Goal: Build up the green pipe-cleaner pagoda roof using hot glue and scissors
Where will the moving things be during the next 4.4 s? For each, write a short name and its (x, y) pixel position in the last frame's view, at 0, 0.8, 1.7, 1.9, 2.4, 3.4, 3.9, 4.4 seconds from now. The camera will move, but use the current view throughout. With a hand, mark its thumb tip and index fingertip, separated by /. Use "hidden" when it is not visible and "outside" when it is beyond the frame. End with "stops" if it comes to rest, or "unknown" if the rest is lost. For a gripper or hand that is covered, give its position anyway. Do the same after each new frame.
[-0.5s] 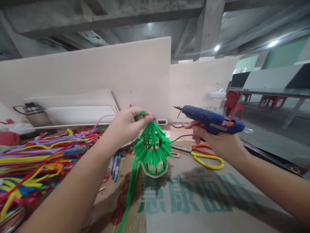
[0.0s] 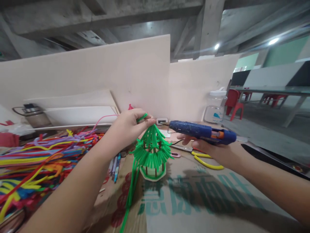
blue hot glue gun: (202, 132) (195, 140) (194, 141) (194, 141) (192, 141) (189, 144) stops
right hand: (186, 141)/(186, 140) (183, 148)/(180, 139) (182, 149)/(180, 140) (182, 149)/(181, 141) (182, 148)/(180, 141) (181, 150)/(183, 147) (180, 152)/(182, 143) (179, 153)/(180, 141)

